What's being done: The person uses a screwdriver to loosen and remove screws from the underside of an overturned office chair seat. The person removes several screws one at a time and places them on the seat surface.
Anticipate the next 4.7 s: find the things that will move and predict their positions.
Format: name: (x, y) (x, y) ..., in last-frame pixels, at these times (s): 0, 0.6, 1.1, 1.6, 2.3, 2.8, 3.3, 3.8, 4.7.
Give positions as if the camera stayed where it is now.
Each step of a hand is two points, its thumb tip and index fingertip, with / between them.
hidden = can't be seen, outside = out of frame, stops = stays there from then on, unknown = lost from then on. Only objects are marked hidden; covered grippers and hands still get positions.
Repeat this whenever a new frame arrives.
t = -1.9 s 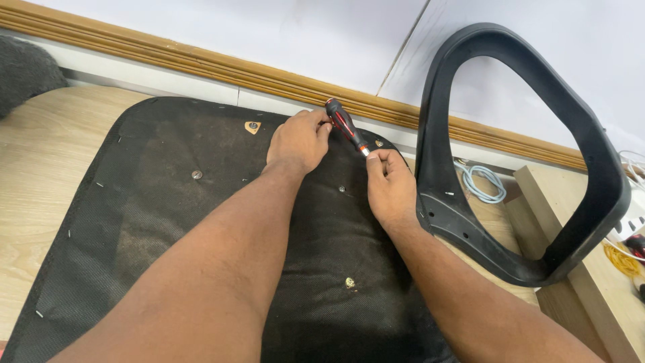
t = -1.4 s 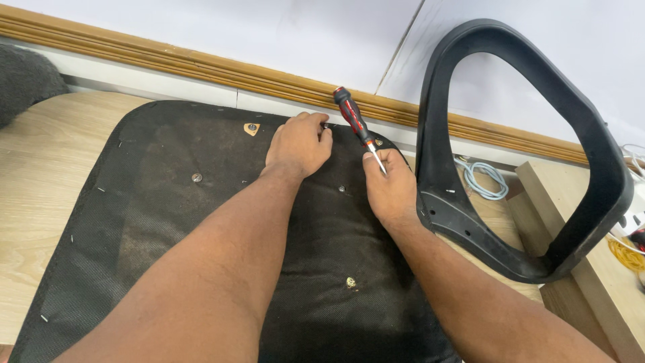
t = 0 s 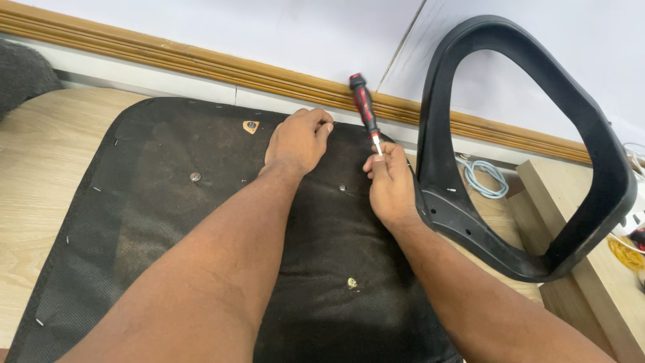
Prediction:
red and black screwdriver: (368, 115) (344, 125) (340, 127) stops
right hand: (377, 154)/(373, 150) (367, 161)/(367, 153) (365, 161)/(363, 157) (357, 163)/(362, 163) (358, 162)/(361, 161) (360, 159)/(363, 160) (362, 159)/(363, 162) (361, 160)/(363, 162) (356, 163)/(360, 166)

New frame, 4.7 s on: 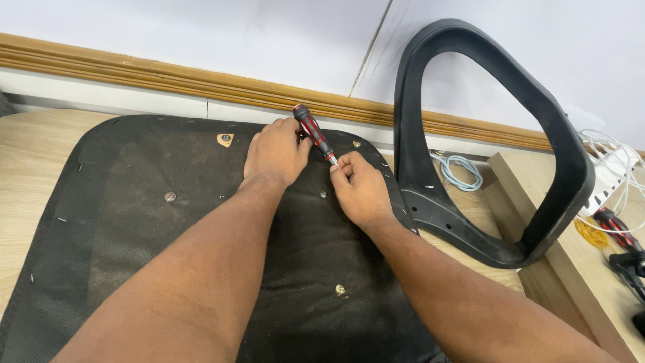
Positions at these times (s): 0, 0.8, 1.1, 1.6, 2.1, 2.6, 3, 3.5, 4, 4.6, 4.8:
red and black screwdriver: (316, 136) (318, 134) (317, 134) (320, 134) (320, 133) (322, 132) (322, 130) (325, 129) (335, 119) stops
left hand: (305, 140)/(297, 138) (305, 137)/(298, 133) (302, 134)/(299, 134) (304, 135)/(300, 134) (308, 136)/(303, 138) (310, 137)/(304, 137) (313, 136)/(303, 135) (311, 136)/(300, 135) (308, 130)/(310, 126) (302, 133)/(303, 120) (304, 131)/(311, 125)
right hand: (334, 169)/(338, 171) (335, 167)/(340, 168) (335, 166)/(341, 168) (340, 163)/(342, 165) (342, 162)/(345, 165) (343, 162)/(346, 164) (344, 161)/(347, 163) (352, 156)/(348, 173) (358, 148)/(351, 165) stops

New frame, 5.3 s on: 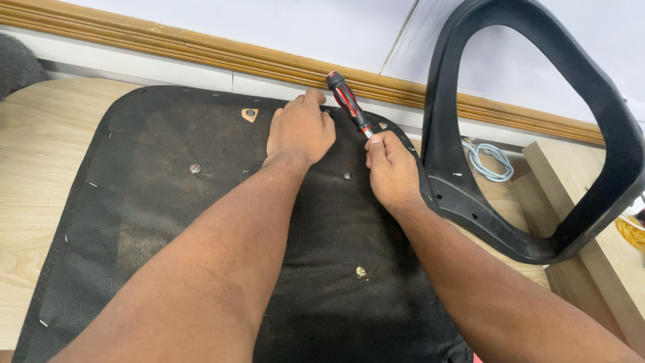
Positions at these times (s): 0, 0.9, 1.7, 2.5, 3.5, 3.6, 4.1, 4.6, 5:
left hand: (322, 113)/(319, 101) (326, 119)/(326, 101) (323, 115)/(327, 108) (335, 115)/(323, 116) (330, 120)/(323, 117) (332, 116)/(324, 111) stops

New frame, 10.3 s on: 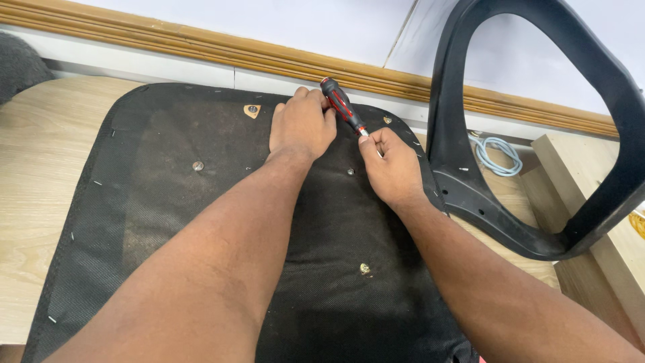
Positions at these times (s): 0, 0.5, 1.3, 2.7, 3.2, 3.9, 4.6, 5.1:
red and black screwdriver: (346, 109) (345, 108) (346, 111) (387, 103) (379, 114) (382, 106) (409, 159) (404, 146)
small metal screw: (351, 171) (351, 171) (351, 171) (347, 159) (345, 160) stops
left hand: (329, 113)/(323, 107) (329, 112)/(328, 108) (335, 114)/(318, 107) (343, 166)/(339, 160) (343, 164)/(340, 156) (343, 166)/(340, 157) (342, 167)/(338, 161) (346, 171)/(339, 160)
right hand: (363, 139)/(368, 151) (362, 140)/(368, 150) (364, 142)/(370, 156) (355, 144)/(350, 133) (352, 143)/(348, 135) (350, 143)/(346, 140) (360, 134)/(357, 142) (370, 124)/(355, 148)

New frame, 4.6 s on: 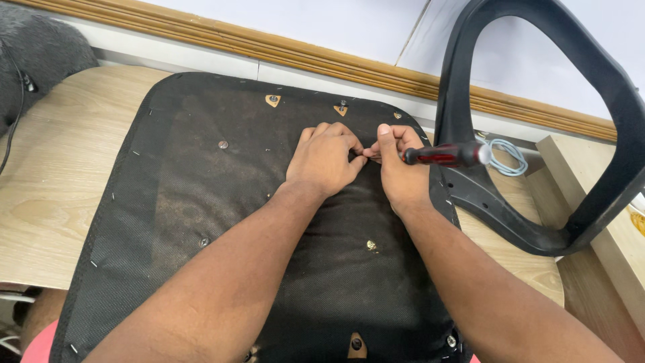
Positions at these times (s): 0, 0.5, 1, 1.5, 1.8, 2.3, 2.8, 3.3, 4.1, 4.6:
red and black screwdriver: (433, 155) (429, 141) (441, 143) (425, 106) (418, 98) (400, 88) (378, 79) (405, 88) (402, 90) (396, 85)
right hand: (383, 127)/(379, 134) (394, 117)/(376, 141) (402, 117)/(381, 136) (384, 110)/(372, 131) (361, 123)/(372, 117) (381, 109)/(392, 96) (376, 105)/(391, 87) (380, 107)/(385, 99) (376, 104)/(388, 89) (372, 109)/(382, 96)

